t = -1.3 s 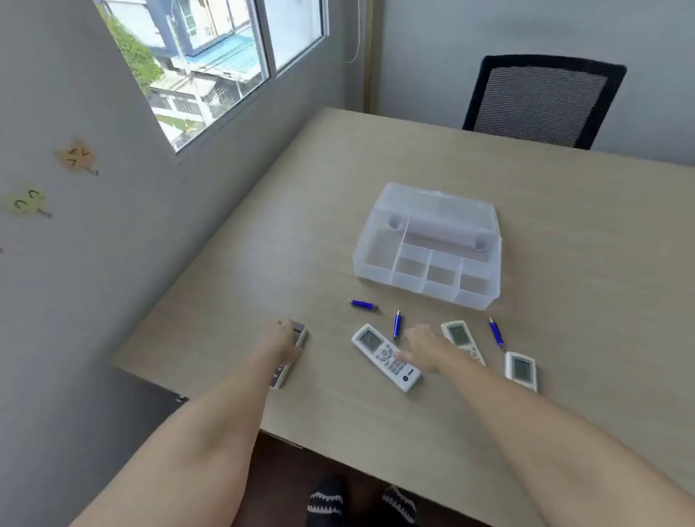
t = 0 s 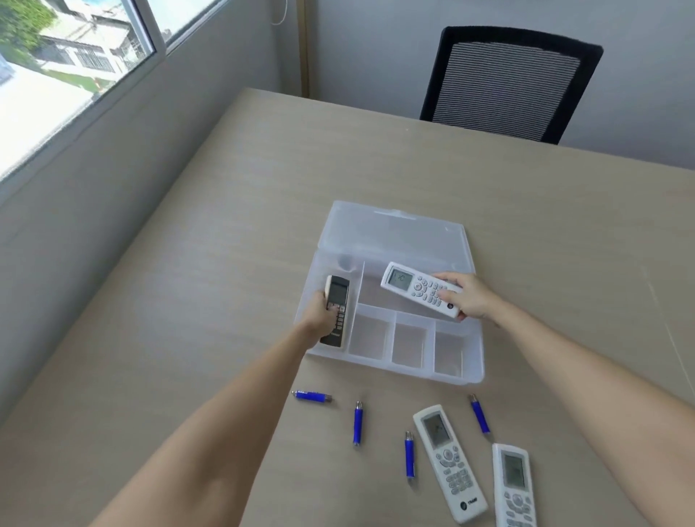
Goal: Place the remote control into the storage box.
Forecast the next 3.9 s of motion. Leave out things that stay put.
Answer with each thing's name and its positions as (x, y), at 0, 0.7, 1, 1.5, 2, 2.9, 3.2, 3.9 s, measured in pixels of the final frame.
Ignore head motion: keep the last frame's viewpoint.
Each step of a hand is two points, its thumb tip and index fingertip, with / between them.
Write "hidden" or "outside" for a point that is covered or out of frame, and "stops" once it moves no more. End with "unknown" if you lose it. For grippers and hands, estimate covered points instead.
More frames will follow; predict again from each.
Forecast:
dark-faced remote control: (336, 311) (337, 317) (346, 321) stops
white remote control: (421, 290) (392, 304) (397, 306) (397, 306) hidden hidden hidden hidden
white remote control: (450, 463) (450, 463) (450, 463) (457, 477) (436, 314) (400, 303) hidden hidden
white remote control: (516, 494) (516, 494) (516, 494) (520, 513) (586, 445) (461, 282) (403, 297) (399, 296)
left hand: (331, 309)/(330, 302) (335, 320)/(325, 312) (416, 376)/(427, 361) (436, 478)/(460, 446) (438, 331)/(430, 295) (371, 279)/(375, 267) (298, 307)/(304, 266) (314, 376)/(311, 363)
right hand: (440, 293)/(428, 278) (424, 308)/(414, 290) (508, 352)/(494, 346) outside/(530, 509) (570, 468)/(557, 445) (472, 298)/(469, 283) (418, 298)/(412, 288) (518, 353)/(512, 350)

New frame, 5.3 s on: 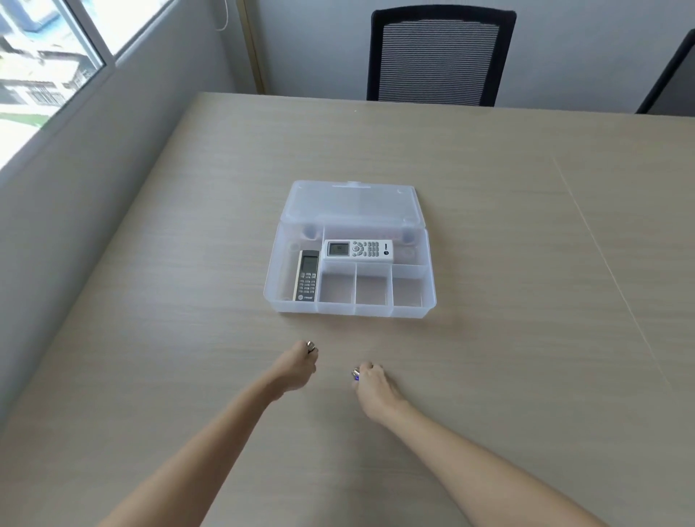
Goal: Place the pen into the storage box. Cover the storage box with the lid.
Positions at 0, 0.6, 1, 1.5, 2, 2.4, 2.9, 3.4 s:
short blue pen: (309, 349) (337, 288) (339, 276) (404, 301) (403, 299) (403, 299) (403, 299) hidden
short blue pen: (312, 351) (346, 303) (344, 294) (409, 298) (411, 298) (411, 298) (411, 298) hidden
short blue pen: (356, 376) (399, 292) (396, 298) (396, 298) (396, 298) (396, 298) (396, 298) hidden
short blue pen: (357, 373) (403, 284) (419, 291) (419, 291) (419, 291) (419, 291) (419, 291) hidden
clear plastic storage box lid: (353, 204) (353, 204) (353, 204) (353, 204) (353, 204) (352, 203) (358, 169) (352, 262)
left hand: (314, 352)/(312, 360) (341, 284)/(346, 290) (343, 273)/(343, 283) (405, 280)/(410, 284) (341, 251)/(338, 243) (293, 271)/(275, 259) (293, 267)/(274, 256) (281, 256)/(270, 267)
right hand: (357, 375)/(366, 370) (403, 291)/(405, 288) (433, 270)/(429, 268) (429, 289)/(427, 292) (429, 283)/(431, 280) (415, 220)/(427, 219) (439, 168)/(417, 186) (397, 281)/(416, 254)

